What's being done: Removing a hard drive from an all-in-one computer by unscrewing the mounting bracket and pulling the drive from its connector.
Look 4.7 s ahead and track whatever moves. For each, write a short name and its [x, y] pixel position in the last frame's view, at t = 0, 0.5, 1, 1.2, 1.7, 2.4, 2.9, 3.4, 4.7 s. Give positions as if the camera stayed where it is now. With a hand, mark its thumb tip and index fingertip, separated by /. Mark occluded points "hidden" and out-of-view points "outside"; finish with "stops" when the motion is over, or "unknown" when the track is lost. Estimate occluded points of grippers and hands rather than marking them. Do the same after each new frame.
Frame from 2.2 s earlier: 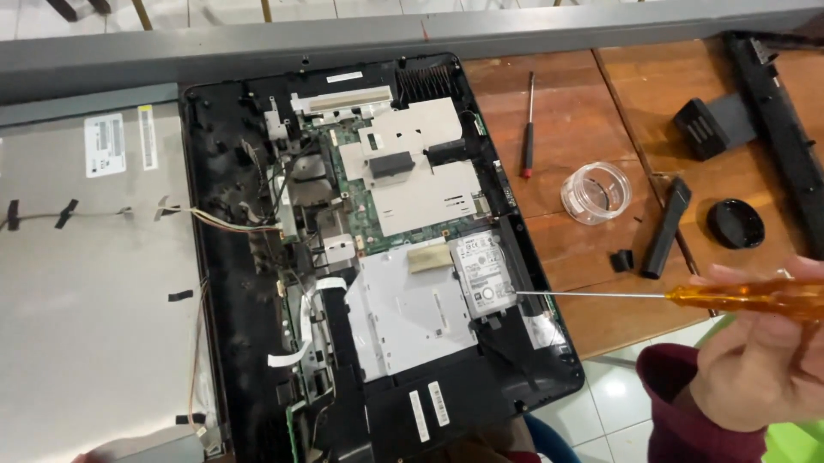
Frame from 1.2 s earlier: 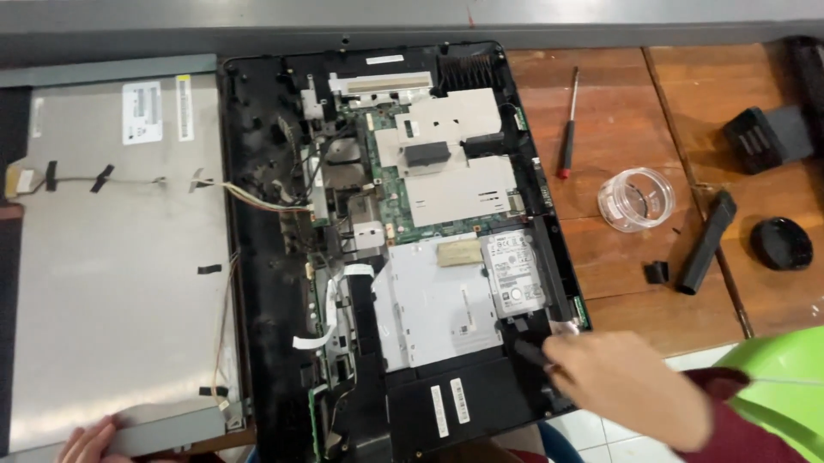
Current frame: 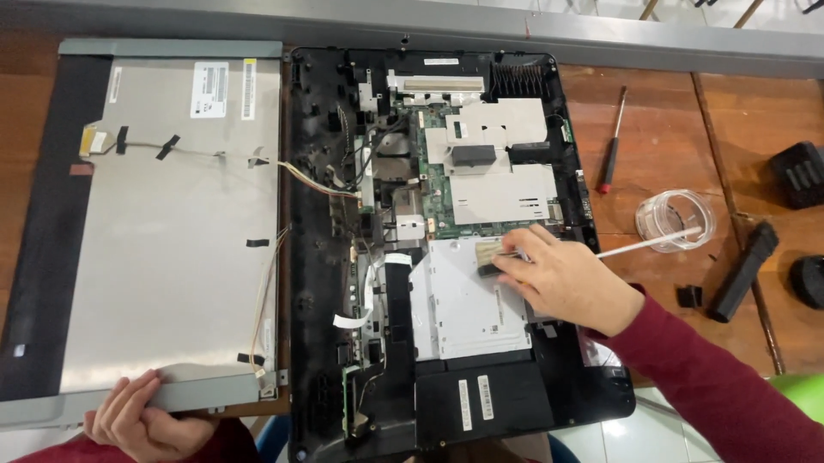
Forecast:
orange-handled screwdriver: [586, 258] [587, 258] [590, 239] [593, 236] [638, 229] [599, 218] hidden hidden hidden
small dark foam block: [496, 269] [492, 255] [491, 239] [491, 235] [499, 254] stops
right hand: [500, 284]/[499, 262] [498, 274]/[495, 255] [499, 233]/[490, 232] [504, 231]/[491, 235] [600, 219]/[599, 215] [605, 239]/[616, 211] [411, 325]/[399, 292] [379, 302]/[363, 286] [372, 320]/[356, 314]

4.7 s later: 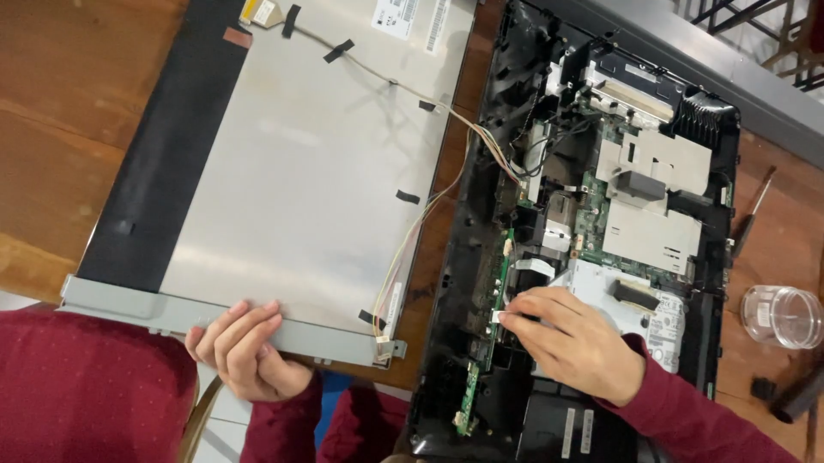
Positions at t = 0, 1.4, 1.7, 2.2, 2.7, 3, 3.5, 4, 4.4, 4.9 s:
white ribbon cable: [512, 291] [517, 292] [517, 292] [513, 289] [514, 290] [513, 289] [513, 285] [515, 276] [527, 272] [533, 283]
left hand: [257, 345]/[280, 323] [260, 350]/[282, 327] [259, 349]/[282, 328] [257, 350]/[282, 328] [259, 346]/[282, 326] [259, 347]/[281, 326] [261, 347]/[283, 325] [261, 346]/[284, 325] [274, 341]/[291, 328] [471, 345]/[487, 319]

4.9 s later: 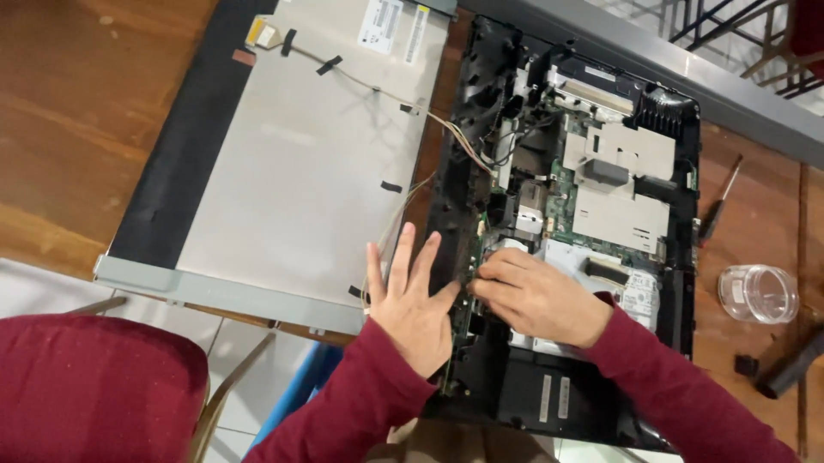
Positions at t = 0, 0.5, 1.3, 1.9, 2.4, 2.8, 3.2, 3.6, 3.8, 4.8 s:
white ribbon cable: [494, 253] [486, 262] [482, 275] [486, 273] [486, 269] [486, 275] [485, 275] [492, 264] stops
left hand: [441, 310]/[455, 288] [438, 314]/[469, 289] [444, 306]/[470, 293] [440, 310]/[469, 290] [439, 310]/[468, 292] [438, 307]/[470, 290] [433, 306]/[472, 291] [439, 312]/[476, 296] [440, 308]/[471, 292] [359, 339]/[414, 331]
right hand: [480, 295]/[473, 284] [477, 299]/[475, 286] [484, 297]/[480, 283] [491, 300]/[484, 290] [483, 300]/[482, 291] [482, 297]/[476, 278] [488, 293]/[480, 280] [540, 287]/[523, 267] [604, 291]/[582, 272] [801, 392]/[802, 378]

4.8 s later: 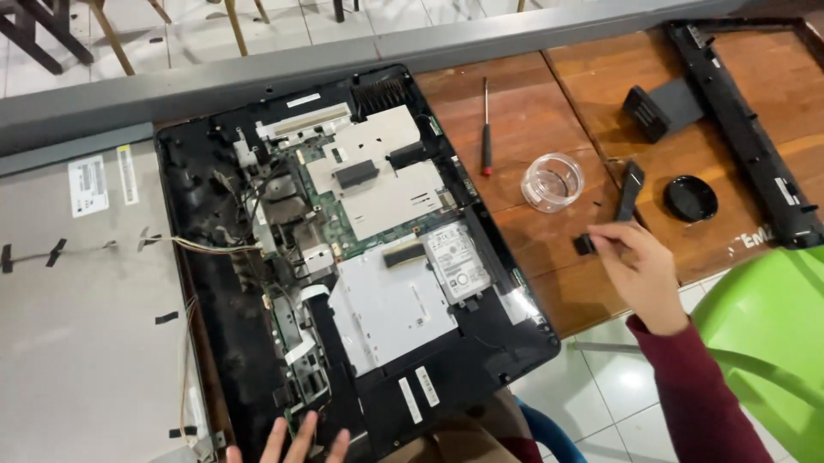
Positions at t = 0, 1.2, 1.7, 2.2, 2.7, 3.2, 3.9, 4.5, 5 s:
orange-handled screwdriver: hidden hidden [606, 175] [630, 216] [649, 220] [650, 213] [656, 218] [656, 213] [661, 213]
small dark foam block: [404, 255] [404, 255] [404, 255] [404, 255] [392, 247] [386, 232] [392, 245] [391, 233] [390, 230]
right hand: [601, 239]/[594, 228] [494, 227]/[487, 193] [665, 195]/[669, 174] [685, 198]/[686, 183] [695, 211]/[695, 188] [700, 200]/[706, 176] [703, 209]/[716, 183] [691, 208]/[745, 179] [672, 211]/[752, 175]

